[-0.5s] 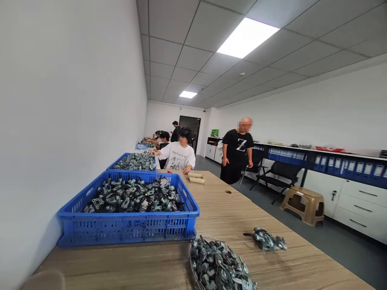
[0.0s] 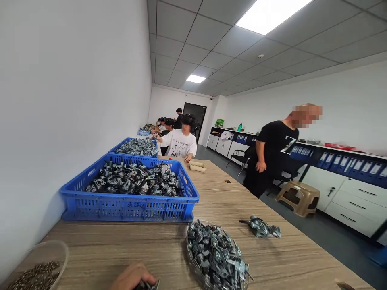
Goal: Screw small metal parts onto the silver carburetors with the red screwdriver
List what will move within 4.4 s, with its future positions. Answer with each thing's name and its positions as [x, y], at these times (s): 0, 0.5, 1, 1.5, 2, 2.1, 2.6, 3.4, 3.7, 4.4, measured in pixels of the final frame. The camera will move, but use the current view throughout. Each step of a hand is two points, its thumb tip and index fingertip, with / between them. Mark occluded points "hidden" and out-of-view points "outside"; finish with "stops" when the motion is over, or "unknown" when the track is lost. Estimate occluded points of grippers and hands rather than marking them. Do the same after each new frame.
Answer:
red-handled screwdriver: hidden hidden [193, 246] [171, 234] [170, 234] [170, 234] [168, 234] [173, 237] [169, 236] [168, 240]
silver carburetor with black hose: hidden hidden outside [135, 289] [135, 288] [135, 288] [134, 288] stops

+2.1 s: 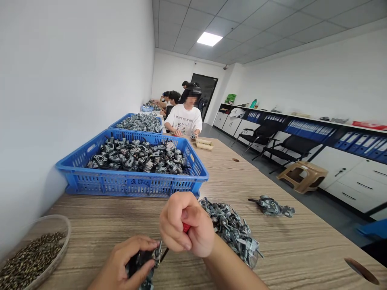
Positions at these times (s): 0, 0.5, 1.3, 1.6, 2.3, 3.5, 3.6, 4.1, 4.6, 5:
red-handled screwdriver: [184, 228] [182, 227] [186, 227] [182, 225] [181, 230] [181, 228] [180, 232] [180, 225] [176, 230] [176, 229]
left hand: [150, 258]/[158, 250] [150, 258]/[157, 250] [148, 259]/[157, 249] [149, 259]/[157, 249] [149, 264]/[155, 248] stops
right hand: [175, 212]/[182, 232] [171, 211]/[178, 226] [187, 216]/[193, 218] [175, 216]/[189, 219] [187, 233]/[177, 228] [188, 231]/[173, 217] [187, 232]/[176, 231] [173, 229]/[186, 223] [172, 217]/[187, 225] [180, 225]/[181, 232]

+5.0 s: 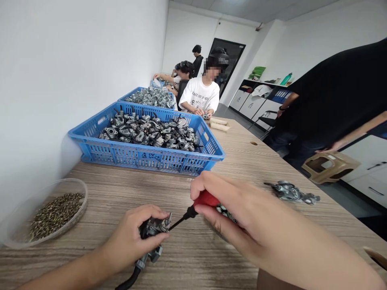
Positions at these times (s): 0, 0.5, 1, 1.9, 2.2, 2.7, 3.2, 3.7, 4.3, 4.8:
red-handled screwdriver: [197, 206] [201, 216] [206, 209] [194, 203] [196, 200] [196, 207] [201, 206] [190, 199] [196, 201] [200, 211]
right hand: [203, 203]/[203, 210] [208, 223]/[207, 221] [203, 203]/[221, 209] [189, 201]/[191, 200] [198, 210]/[190, 192] [195, 207]/[196, 212] [206, 213]/[204, 206] [189, 199]/[191, 195] [196, 199]/[201, 203] [209, 211]/[202, 215]

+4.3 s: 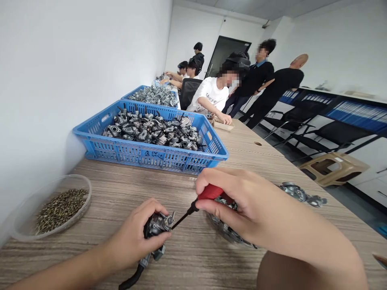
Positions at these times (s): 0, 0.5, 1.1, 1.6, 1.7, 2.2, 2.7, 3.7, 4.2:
red-handled screwdriver: [200, 200] [205, 210] [207, 209] [206, 213] [202, 211] [208, 204] [202, 205] stops
right hand: [200, 198]/[205, 202] [214, 210]/[207, 215] [214, 206]/[207, 208] [215, 214]/[201, 210] [214, 210]/[208, 222] [199, 193]/[215, 201] [199, 198]/[207, 206] [205, 210]/[201, 199] [194, 196]/[210, 201]

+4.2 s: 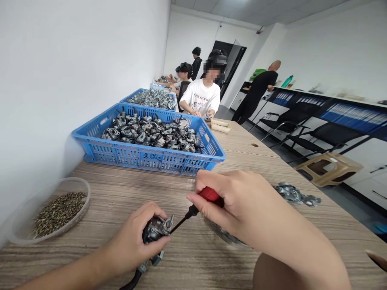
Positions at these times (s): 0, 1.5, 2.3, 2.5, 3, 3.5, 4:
red-handled screwdriver: [199, 205] [197, 201] [202, 204] [205, 213] [202, 204] [201, 203] [199, 207]
right hand: [191, 197]/[206, 201] [193, 197]/[193, 187] [197, 202]/[200, 198] [215, 215]/[204, 215] [200, 204]/[203, 200] [195, 200]/[202, 199] [196, 204]/[204, 210]

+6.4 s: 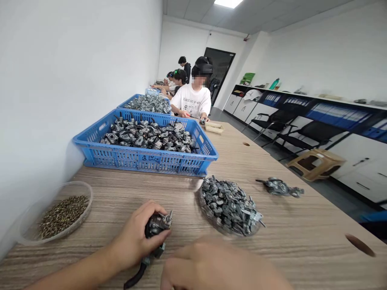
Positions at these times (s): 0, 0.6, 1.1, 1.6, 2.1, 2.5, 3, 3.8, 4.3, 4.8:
red-handled screwdriver: hidden hidden hidden outside [206, 197] [203, 197] [202, 198] [200, 200] [200, 201] [198, 204]

